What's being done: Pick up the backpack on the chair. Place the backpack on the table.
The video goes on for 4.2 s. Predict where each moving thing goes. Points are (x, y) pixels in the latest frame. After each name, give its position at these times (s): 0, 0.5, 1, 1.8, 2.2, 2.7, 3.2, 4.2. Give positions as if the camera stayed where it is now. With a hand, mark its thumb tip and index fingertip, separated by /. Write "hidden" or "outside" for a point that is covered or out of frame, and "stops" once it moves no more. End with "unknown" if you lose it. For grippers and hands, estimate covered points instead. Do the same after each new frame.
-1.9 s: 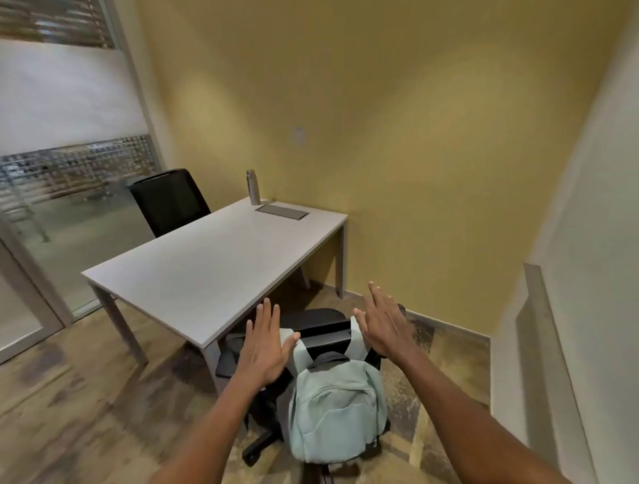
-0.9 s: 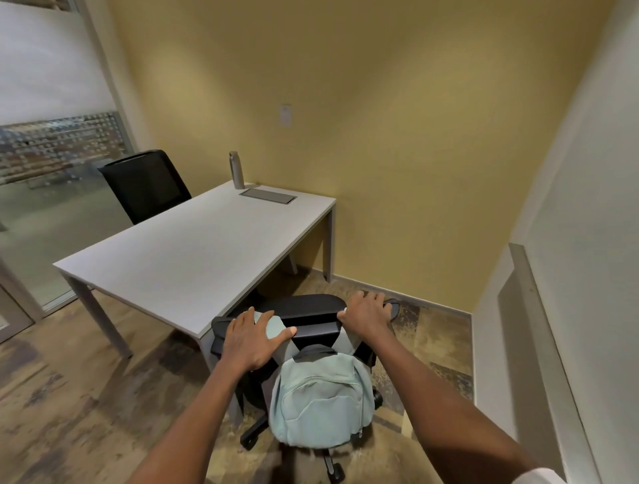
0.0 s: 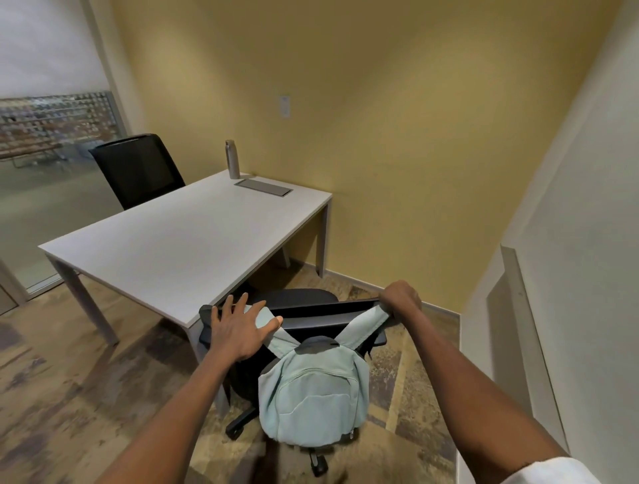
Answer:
mint green and black backpack: (313, 393) (313, 402) (312, 408) (231, 466) (226, 455) (286, 443) (396, 430) (489, 290)
left hand: (278, 315)/(262, 299) (279, 314)/(214, 306) (266, 350)/(267, 373) (188, 363)/(188, 401) (171, 318)/(168, 366) (233, 294)/(199, 348) (380, 354)/(367, 348) (487, 218)/(485, 227)
right hand: (387, 300)/(385, 307) (385, 313)/(388, 305) (377, 310)/(377, 302) (309, 326)/(327, 337) (230, 345)/(245, 349) (288, 374)/(292, 331) (408, 355)/(413, 336) (520, 239)/(516, 229)

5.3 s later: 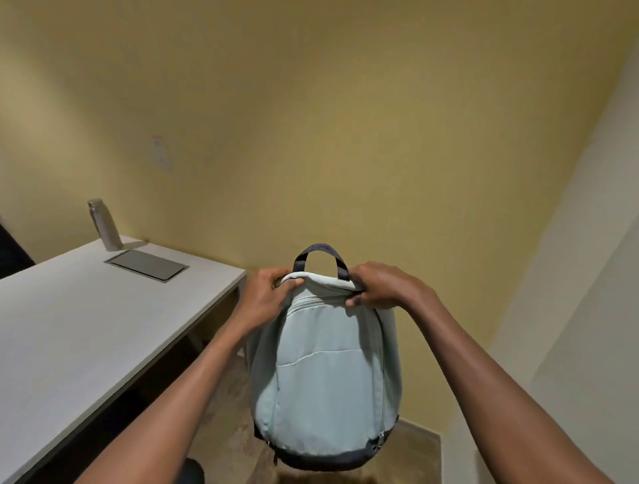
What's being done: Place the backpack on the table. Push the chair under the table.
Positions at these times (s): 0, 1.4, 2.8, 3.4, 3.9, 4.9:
mint green and black backpack: (326, 369) (201, 247) (213, 236) (214, 239) (211, 231) (211, 233)
left hand: (300, 278)/(303, 283) (175, 189)/(172, 186) (211, 239)/(191, 234) (208, 239)/(191, 231) (201, 234)/(187, 226) (215, 259)/(201, 240)
right hand: (348, 303)/(353, 290) (205, 204)/(211, 201) (210, 226)/(197, 210) (227, 242)/(210, 218) (218, 218)/(220, 204) (263, 240)/(273, 224)

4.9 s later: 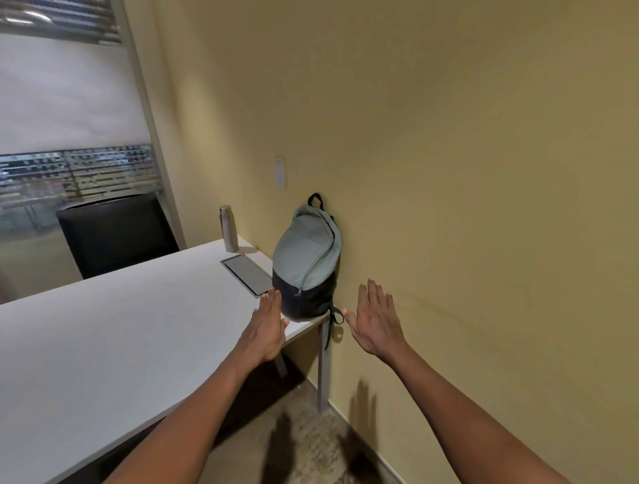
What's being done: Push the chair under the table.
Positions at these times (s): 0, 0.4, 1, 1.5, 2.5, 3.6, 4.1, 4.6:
left hand: (285, 317)/(277, 288) (262, 335)/(255, 300) (147, 421)/(147, 364) outside/(26, 432) outside unknown
right hand: (346, 307)/(365, 285) (337, 331)/(363, 304) (243, 455)/(295, 400) outside unknown

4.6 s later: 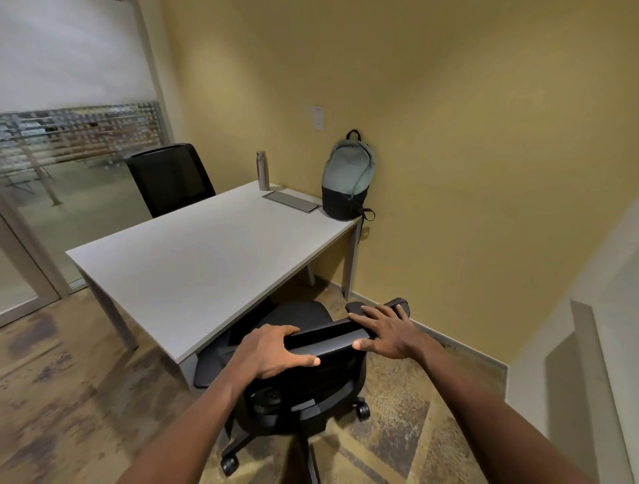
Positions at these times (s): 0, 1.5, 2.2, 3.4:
black wheeled office chair: (298, 374) (331, 283) (322, 262) (326, 243)
left hand: (321, 359)/(302, 323) (352, 255)/(331, 264) (346, 236)/(329, 242) (336, 221)/(319, 229)
right hand: (352, 340)/(350, 311) (363, 246)/(354, 234) (356, 231)/(349, 217) (345, 215)/(337, 205)

